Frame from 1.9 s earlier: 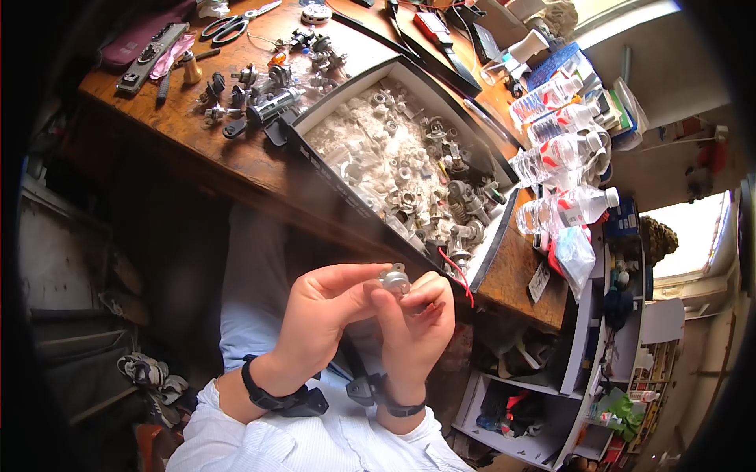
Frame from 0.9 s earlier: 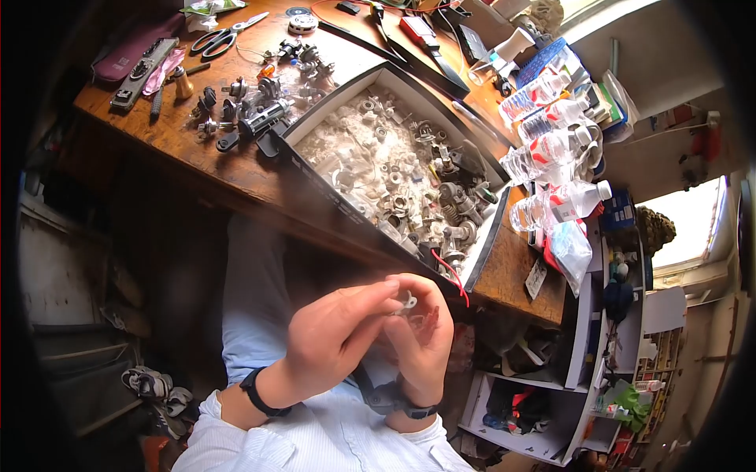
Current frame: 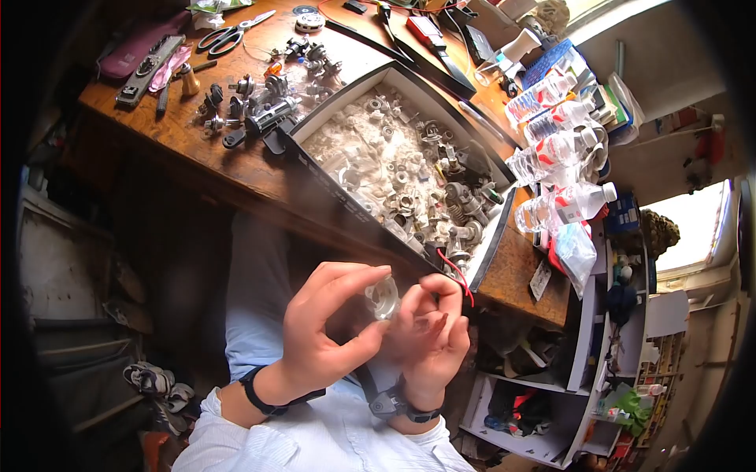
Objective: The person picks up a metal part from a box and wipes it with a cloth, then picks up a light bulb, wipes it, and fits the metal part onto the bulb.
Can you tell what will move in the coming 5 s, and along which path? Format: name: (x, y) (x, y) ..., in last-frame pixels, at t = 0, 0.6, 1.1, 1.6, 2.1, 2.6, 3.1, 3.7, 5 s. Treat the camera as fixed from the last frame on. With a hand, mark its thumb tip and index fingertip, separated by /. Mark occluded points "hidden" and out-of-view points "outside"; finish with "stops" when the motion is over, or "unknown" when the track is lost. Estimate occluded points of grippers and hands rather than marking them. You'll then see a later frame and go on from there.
round metal bulb socket with tabs: (382, 296) (386, 301) (382, 297) (359, 298) (286, 270) (325, 295) (352, 302) (365, 322) (368, 304)
dark red cloth: (423, 327) (427, 314) (442, 300) (426, 302) (396, 301) (408, 312) (419, 312) (415, 316) hidden
left hand: (377, 326)/(382, 272) (378, 326)/(389, 276) (373, 320)/(390, 275) (342, 306)/(379, 287) (254, 281)/(312, 250) (309, 316)/(339, 278) (344, 328)/(359, 277) (352, 340)/(377, 306) (365, 327)/(377, 280)
right hand: (470, 321)/(426, 278) (419, 317)/(430, 296) (463, 302)/(460, 285) (477, 294)/(458, 288) (461, 300)/(474, 276) (475, 327)/(459, 316) (410, 315)/(414, 301) (395, 306)/(405, 296) (376, 308)/(390, 299)

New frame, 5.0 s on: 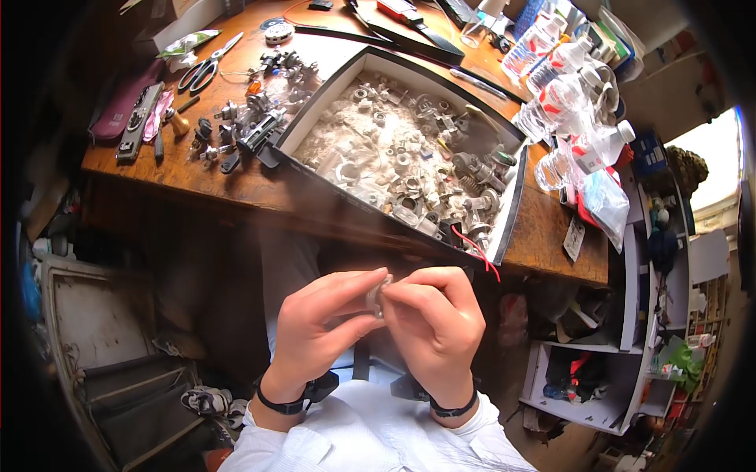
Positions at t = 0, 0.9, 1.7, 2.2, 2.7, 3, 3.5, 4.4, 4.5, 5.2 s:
round metal bulb socket with tabs: (378, 297) (378, 304) (369, 310) (379, 310) (363, 289) (364, 294) (368, 301) (355, 300) (357, 302) (384, 310)
dark red cloth: hidden (413, 318) (416, 307) (420, 306) (439, 296) (420, 311) (410, 307) (445, 314) (445, 312) (420, 313)
left hand: (379, 321)/(381, 272) (383, 330)/(380, 277) (376, 334)/(366, 284) (395, 331)/(382, 282) (347, 296)/(364, 262) (358, 299)/(368, 267) (369, 317)/(371, 281) (360, 330)/(341, 264) (358, 320)/(351, 272) (381, 316)/(389, 291)
right hand: (386, 301)/(395, 290) (399, 309)/(416, 298) (392, 305)/(413, 306) (393, 302)/(403, 302) (416, 296)/(423, 278) (397, 311)/(409, 294) (391, 305)/(415, 296) (430, 306)/(428, 297) (421, 314)/(426, 296) (394, 316)/(392, 306)

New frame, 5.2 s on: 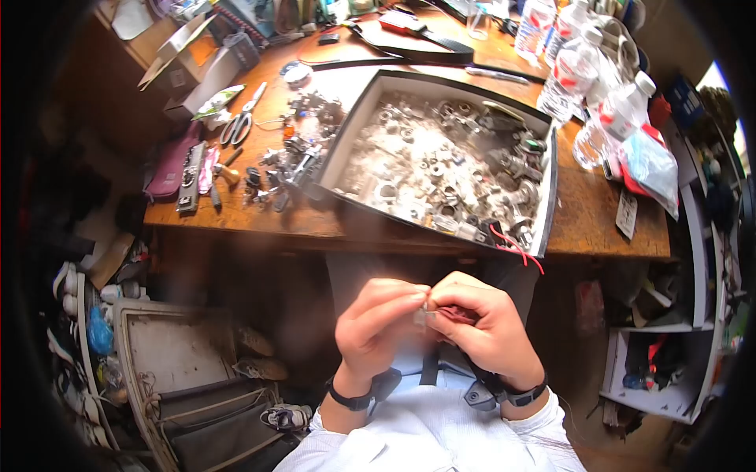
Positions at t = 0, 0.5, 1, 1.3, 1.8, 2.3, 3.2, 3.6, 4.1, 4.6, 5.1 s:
round metal bulb socket with tabs: (424, 314) (326, 234) (239, 209) stops
dark red cloth: (455, 314) (466, 322) (471, 325) (476, 321) (499, 322) (510, 306) (509, 317) (498, 313) (457, 328) (460, 336) (448, 340)
thin metal ring clip: hidden hidden hidden hidden (384, 183) (441, 283) (453, 322) (429, 303) (438, 297) (427, 297) (444, 302)
left hand: (420, 320)/(422, 296) (327, 247)/(313, 222) (240, 215)/(224, 198) (271, 197)/(263, 174) (390, 192)/(388, 176) (426, 284)/(423, 264) (442, 319)/(440, 309) (418, 299)/(416, 292) (422, 295)/(418, 292) (411, 297)/(408, 294) (433, 312)/(421, 304)
right hand: (431, 318)/(428, 310) (471, 284)/(465, 280) (460, 302)/(458, 298) (459, 303)/(457, 296) (480, 310)/(476, 304) (481, 299)/(491, 283) (488, 304)/(494, 297) (490, 293)/(499, 294) (448, 313)/(466, 313) (451, 322)/(468, 316) (470, 308)/(482, 308)

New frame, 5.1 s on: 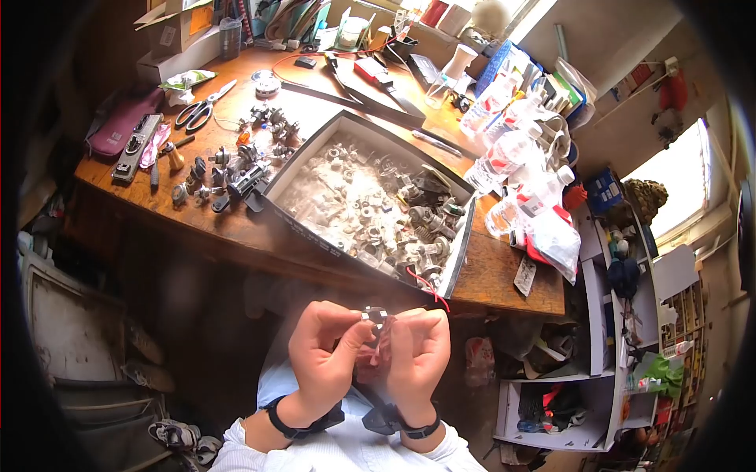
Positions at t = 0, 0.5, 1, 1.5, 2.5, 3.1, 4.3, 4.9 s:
dark red cloth: (376, 352) (382, 342) (380, 344) (390, 345) hidden (383, 331) (389, 338) hidden
thin metal ring clip: (374, 319) (373, 316) (374, 316) (375, 320) (367, 313) (362, 309) (365, 301) (366, 319)
left hand: (365, 326)/(355, 318) (364, 323)/(352, 316) (355, 313)/(354, 317) (363, 318)/(369, 305) (352, 311)/(356, 298) (356, 314)/(352, 300) (363, 317)/(345, 306) (369, 331)/(352, 320)
right hand: (397, 325)/(405, 327) (394, 324)/(405, 330) (391, 323)/(395, 314) (398, 324)/(404, 320) (381, 328)/(390, 331) (381, 325)/(394, 332) (401, 316)/(408, 313) (381, 323)/(390, 319)

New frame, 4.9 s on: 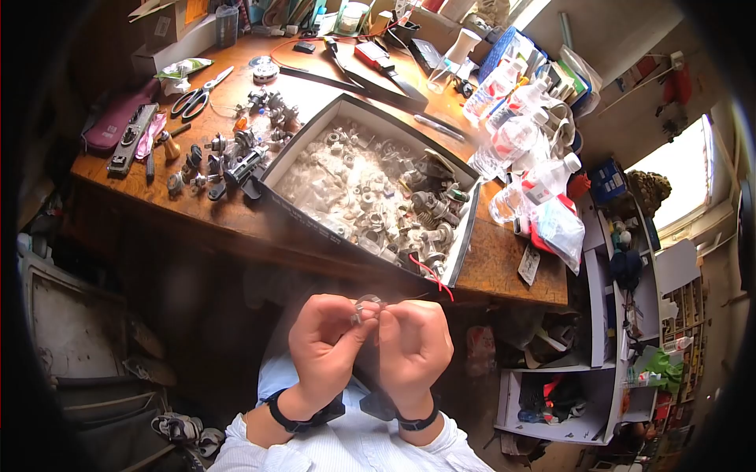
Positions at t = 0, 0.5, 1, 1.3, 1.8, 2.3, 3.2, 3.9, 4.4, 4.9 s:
dark red cloth: hidden hidden hidden hidden (398, 346) (389, 329) hidden (421, 335) (416, 326) (410, 345)
thin metal ring clip: (367, 309) (374, 309) (377, 309) (377, 307) (376, 313) (377, 309) (362, 304) (374, 308) (383, 313) (265, 210)
left hand: (371, 322)/(353, 311) (372, 321)/(354, 309) (379, 324)/(355, 310) (378, 321)/(355, 298) (373, 327)/(385, 296) (367, 322)/(387, 302) (356, 315)/(372, 290) (369, 318)/(380, 291) (378, 325)/(393, 304) (271, 225)/(265, 203)
right hand: (383, 313)/(392, 309) (390, 315)/(398, 314) (400, 312)/(406, 311) (391, 317)/(395, 313) (411, 324)/(414, 309) (395, 316)/(400, 309) (379, 325)/(385, 318) (394, 319)/(407, 318) (397, 311)/(408, 308) (404, 322)/(415, 320)

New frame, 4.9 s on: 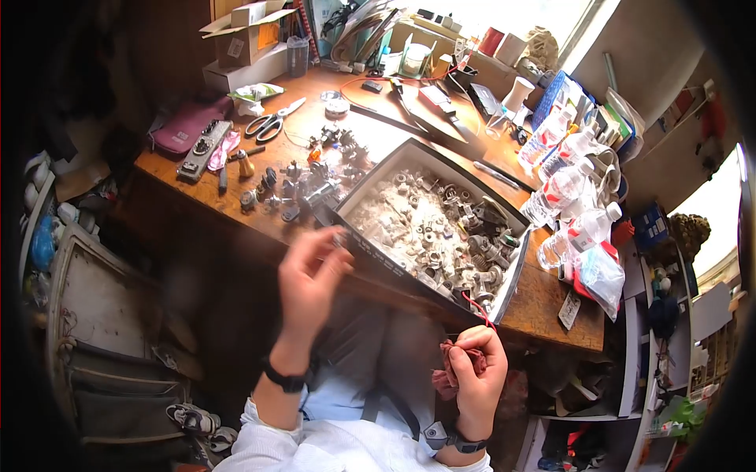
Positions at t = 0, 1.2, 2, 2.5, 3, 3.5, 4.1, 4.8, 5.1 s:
dark red cloth: (455, 368) (474, 362) (505, 374) (497, 342) (454, 349) (473, 335) (472, 323) (444, 329) (458, 331)
small glass light bulb: hidden hidden hidden (462, 320) (430, 347) (431, 343) (429, 333) (433, 340) (434, 343)
left hand: (347, 252)/(342, 232) (320, 192)/(327, 181) (453, 258)/(457, 260) (445, 338)/(445, 318) (425, 356)/(426, 341) (424, 352)/(422, 342) (421, 343)/(420, 333) (422, 335)/(420, 335) (436, 358)/(431, 343)
right hand: (452, 348)/(462, 347) (455, 351)/(463, 350) (497, 361)/(501, 355) (491, 345)/(503, 324) (440, 345)/(453, 332) (459, 333)/(473, 322) (470, 317)/(476, 316) (434, 326)/(439, 327) (464, 322)/(448, 330)

